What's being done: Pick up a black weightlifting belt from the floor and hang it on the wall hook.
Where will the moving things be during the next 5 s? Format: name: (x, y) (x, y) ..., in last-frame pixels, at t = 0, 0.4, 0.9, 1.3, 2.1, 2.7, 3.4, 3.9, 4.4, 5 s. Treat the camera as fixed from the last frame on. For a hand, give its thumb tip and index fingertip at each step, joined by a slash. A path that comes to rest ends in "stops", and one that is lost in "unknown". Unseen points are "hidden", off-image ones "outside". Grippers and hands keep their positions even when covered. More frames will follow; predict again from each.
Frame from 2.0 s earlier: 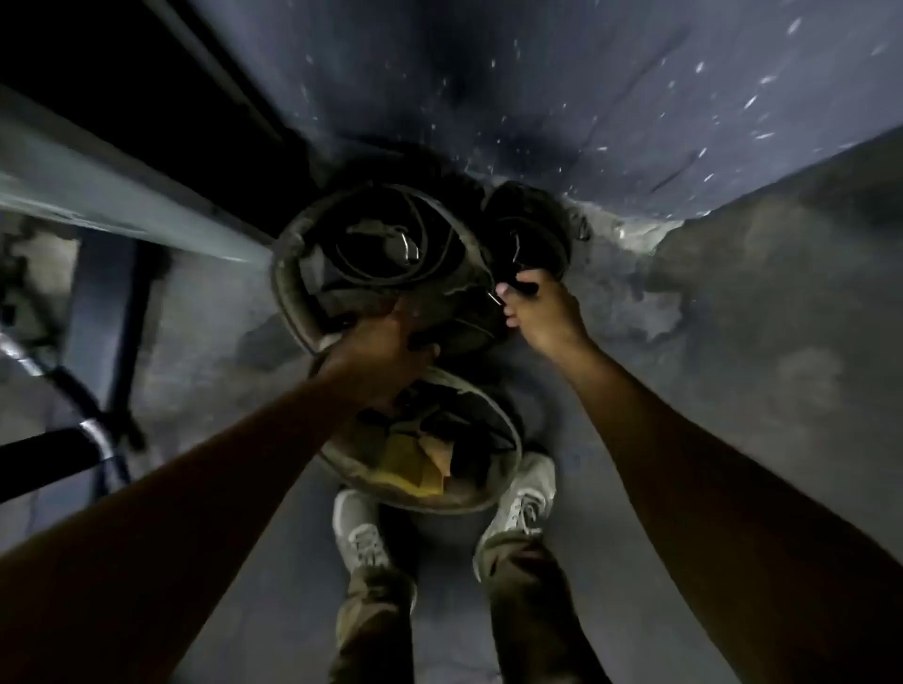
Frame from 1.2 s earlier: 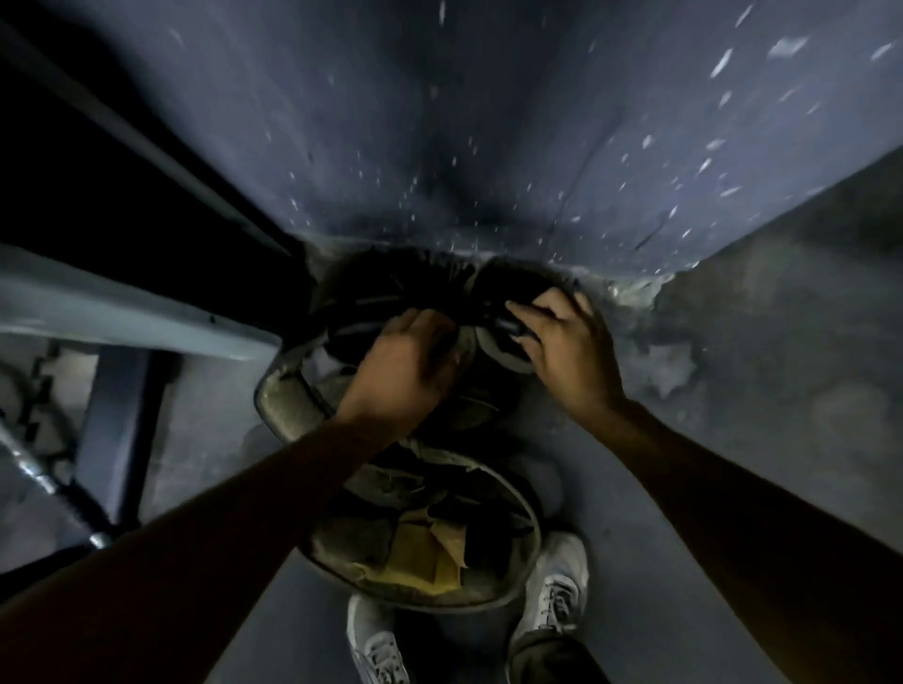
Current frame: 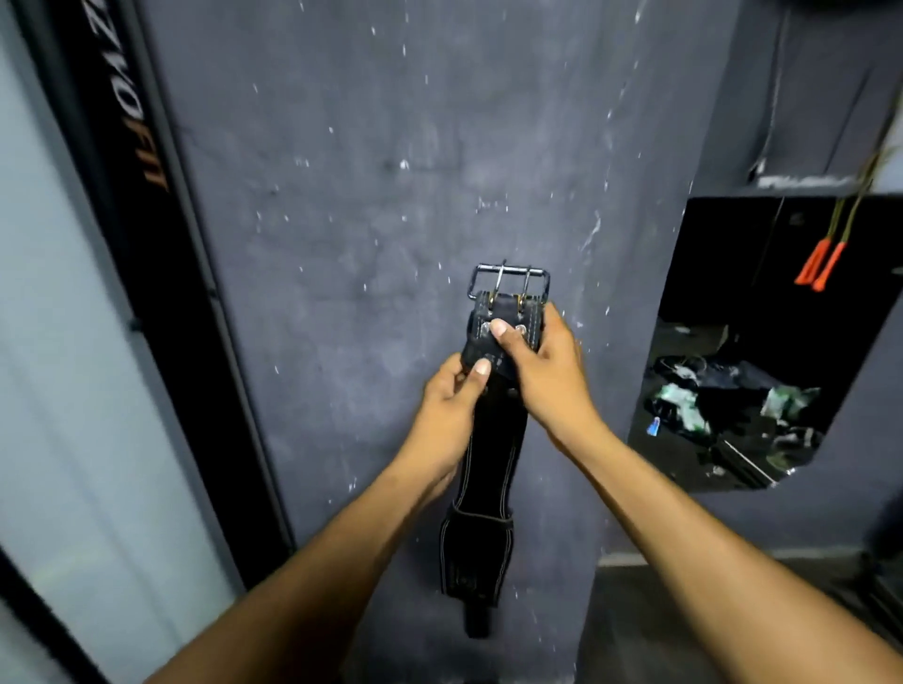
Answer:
black leather weightlifting belt with white USI logo: (478, 533) (491, 484) (467, 511) (452, 469) (496, 415) (491, 482) (489, 433) (505, 448) (531, 302) (566, 237)
left hand: (485, 367)/(500, 353) (496, 253)/(498, 225) (477, 236)/(487, 217) (479, 307)/(486, 336) (502, 482)/(493, 456) (472, 197)/(493, 210) (435, 51)/(461, 68) (523, 135)/(503, 123) (533, 5)/outside outside
right hand: (495, 325)/(502, 308) (486, 204)/(494, 185) (479, 202)/(462, 200) (460, 87)/(440, 99) (509, 51)/(487, 74) (488, 259)/(498, 240) (480, 441)/(478, 420) (581, 135)/(557, 144) outside outside

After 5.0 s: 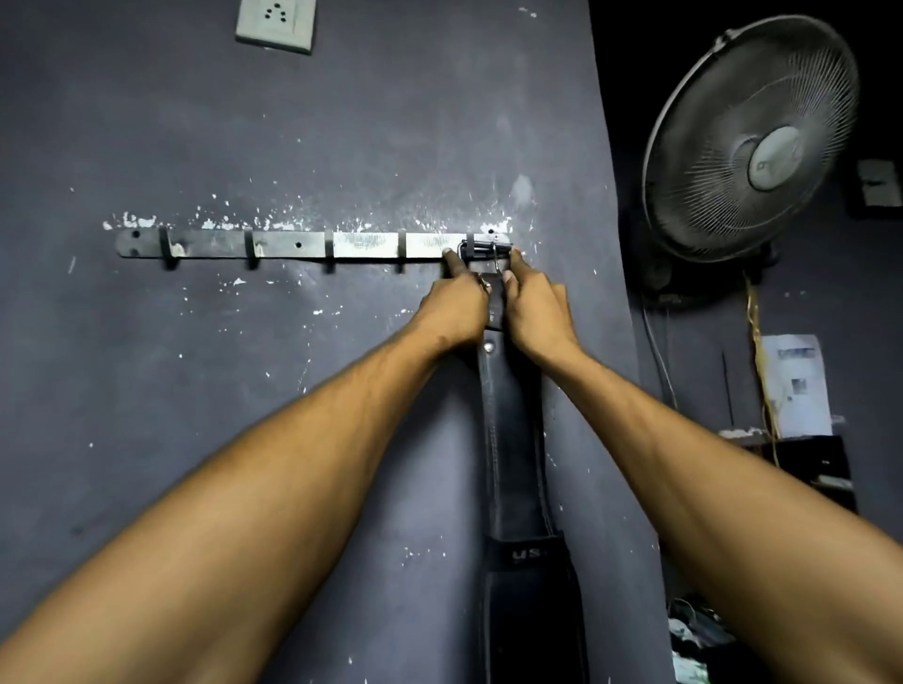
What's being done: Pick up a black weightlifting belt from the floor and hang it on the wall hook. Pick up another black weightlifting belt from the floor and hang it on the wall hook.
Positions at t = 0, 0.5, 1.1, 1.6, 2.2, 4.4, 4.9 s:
black leather weightlifting belt with white USI logo: (525, 571) (527, 634) outside outside outside stops
left hand: (480, 289)/(441, 251) (487, 369)/(494, 403) (483, 542)/(513, 563) outside outside unknown
right hand: (510, 273)/(503, 265) (499, 356)/(482, 363) (540, 519)/(524, 551) outside outside unknown

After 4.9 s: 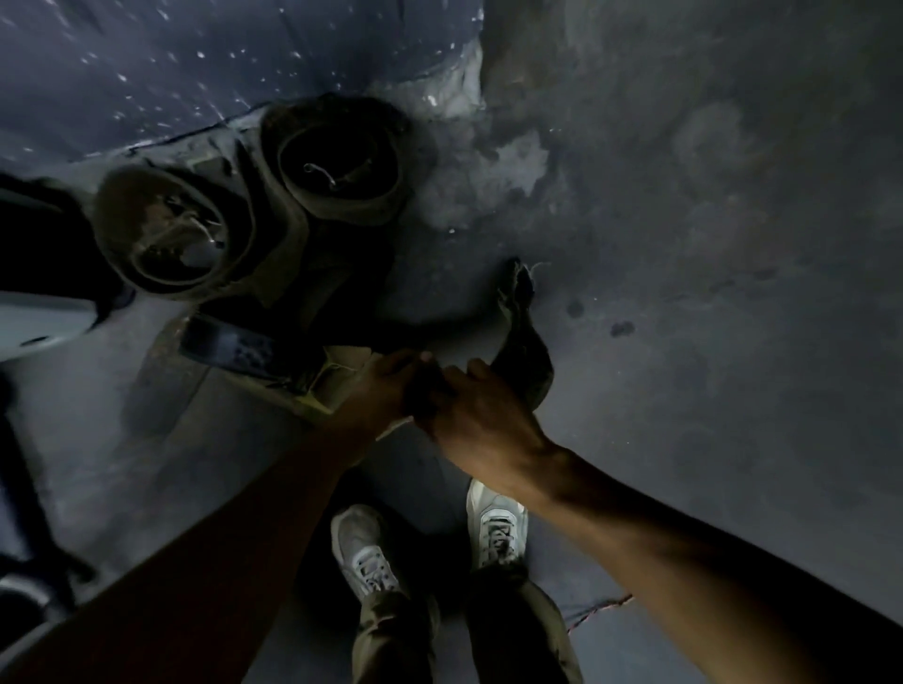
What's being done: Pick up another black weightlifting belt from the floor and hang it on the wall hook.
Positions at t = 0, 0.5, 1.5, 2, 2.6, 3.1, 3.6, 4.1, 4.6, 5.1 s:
wide black leather weightlifting belt with red logo: hidden (260, 395) (256, 332) outside hidden hidden hidden hidden hidden hidden

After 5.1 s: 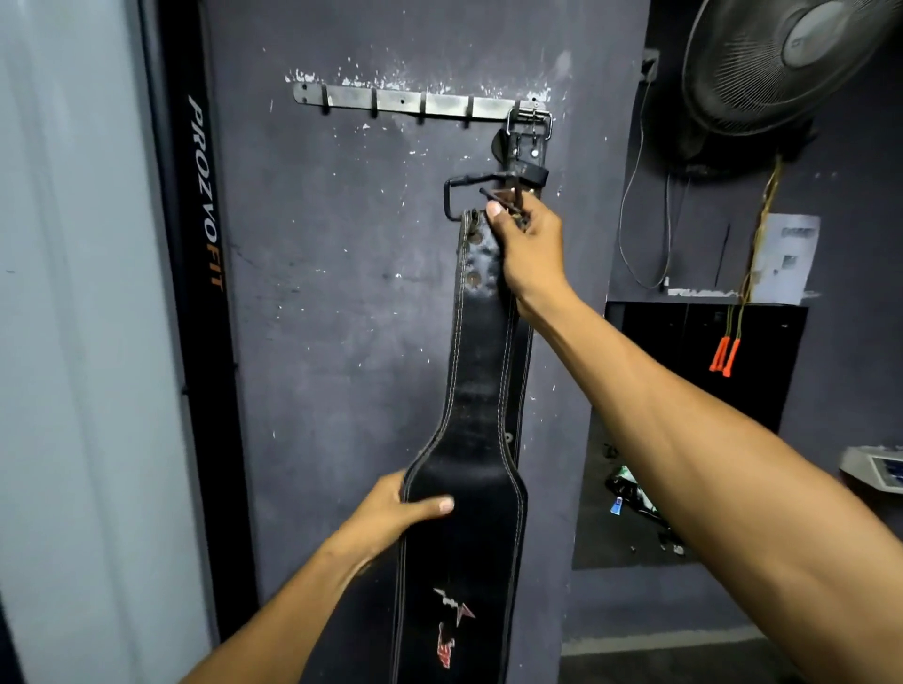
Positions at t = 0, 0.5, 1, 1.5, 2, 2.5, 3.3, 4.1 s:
wide black leather weightlifting belt with red logo: (460, 543) (455, 569) (457, 539) (440, 538) (464, 490) (477, 416) (466, 310) (459, 333)
left hand: (453, 505)/(451, 486) (433, 278)/(453, 313) (425, 220)/(447, 242) (420, 210)/(438, 234) (476, 227)/(484, 235) (469, 197)/(485, 205) (458, 99)/(460, 113) (464, 177)/(469, 183)
right hand: (490, 211)/(486, 204) (466, 286)/(467, 261) (464, 424)/(455, 431) (466, 495)/(460, 475) (501, 233)/(524, 198) (514, 196)/(501, 217) (500, 95)/(497, 109) (479, 162)/(472, 182)

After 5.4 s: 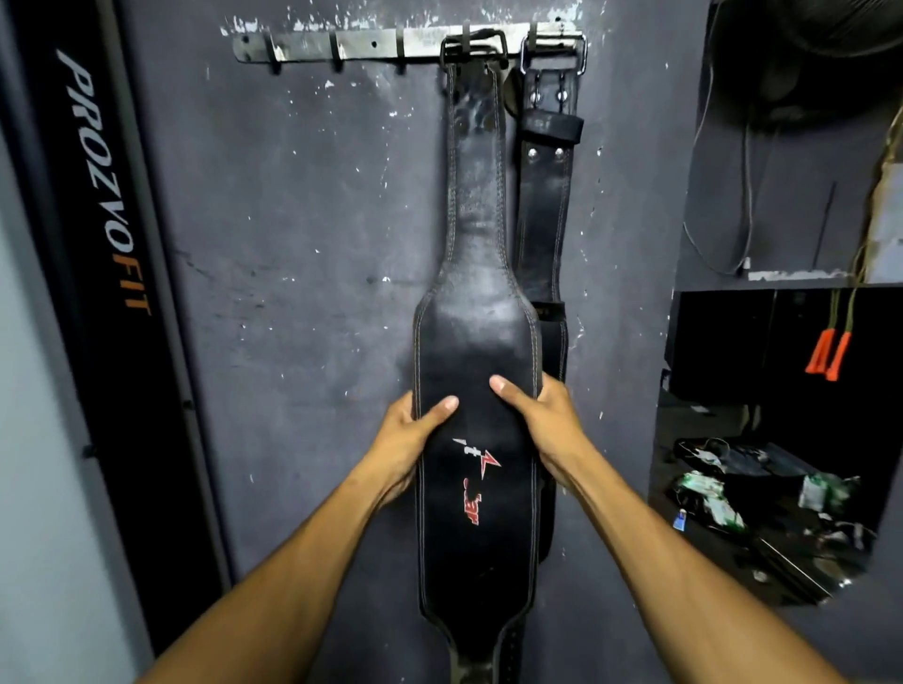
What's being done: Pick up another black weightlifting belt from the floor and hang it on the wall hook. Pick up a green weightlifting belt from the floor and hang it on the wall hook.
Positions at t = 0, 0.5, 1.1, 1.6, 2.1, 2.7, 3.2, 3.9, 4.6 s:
wide black leather weightlifting belt with red logo: (477, 423) (487, 482) (471, 129) stops
left hand: (456, 399)/(457, 382) (469, 574)/(472, 540) outside/(411, 676) outside outside outside outside outside (453, 463)/(452, 446)
right hand: (492, 379)/(489, 363) (496, 538)/(497, 506) outside/(509, 675) outside outside outside outside outside (501, 463)/(507, 430)

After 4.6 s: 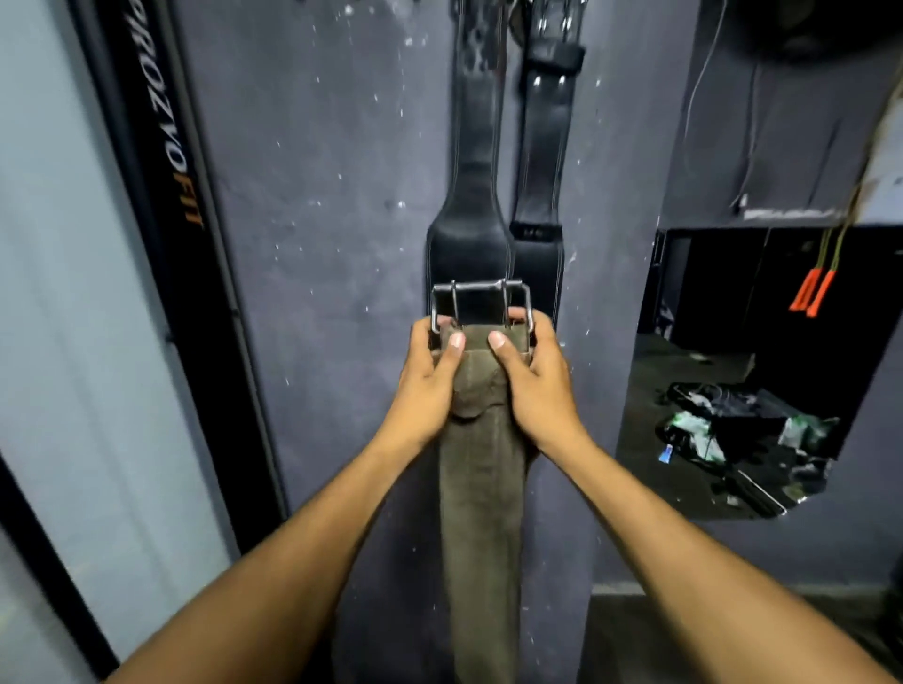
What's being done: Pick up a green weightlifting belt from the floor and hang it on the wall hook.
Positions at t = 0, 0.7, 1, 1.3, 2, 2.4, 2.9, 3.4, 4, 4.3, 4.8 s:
olive green fabric weightlifting belt: (483, 508) (453, 416) (456, 402) (464, 406) (467, 450) (470, 426) (466, 402) (470, 405) (430, 239) (445, 202) (433, 218)
left hand: (459, 335)/(458, 325) (450, 337)/(466, 346) (457, 414)/(463, 401) (471, 491)/(474, 476) (436, 211)/(448, 219) (439, 170)/(450, 179) (433, 137)/(444, 146) (439, 167)/(451, 176) (373, 1)/outside outside (403, 104)/(410, 118)
right hand: (495, 333)/(501, 313) (499, 161)/(510, 154) (467, 113)/(479, 99) (473, 96)/(489, 84) (487, 212)/(494, 196) (476, 344)/(474, 327) (468, 441)/(463, 424) (488, 223)/(492, 207) (426, 27)/outside outside (436, 107)/(440, 112)

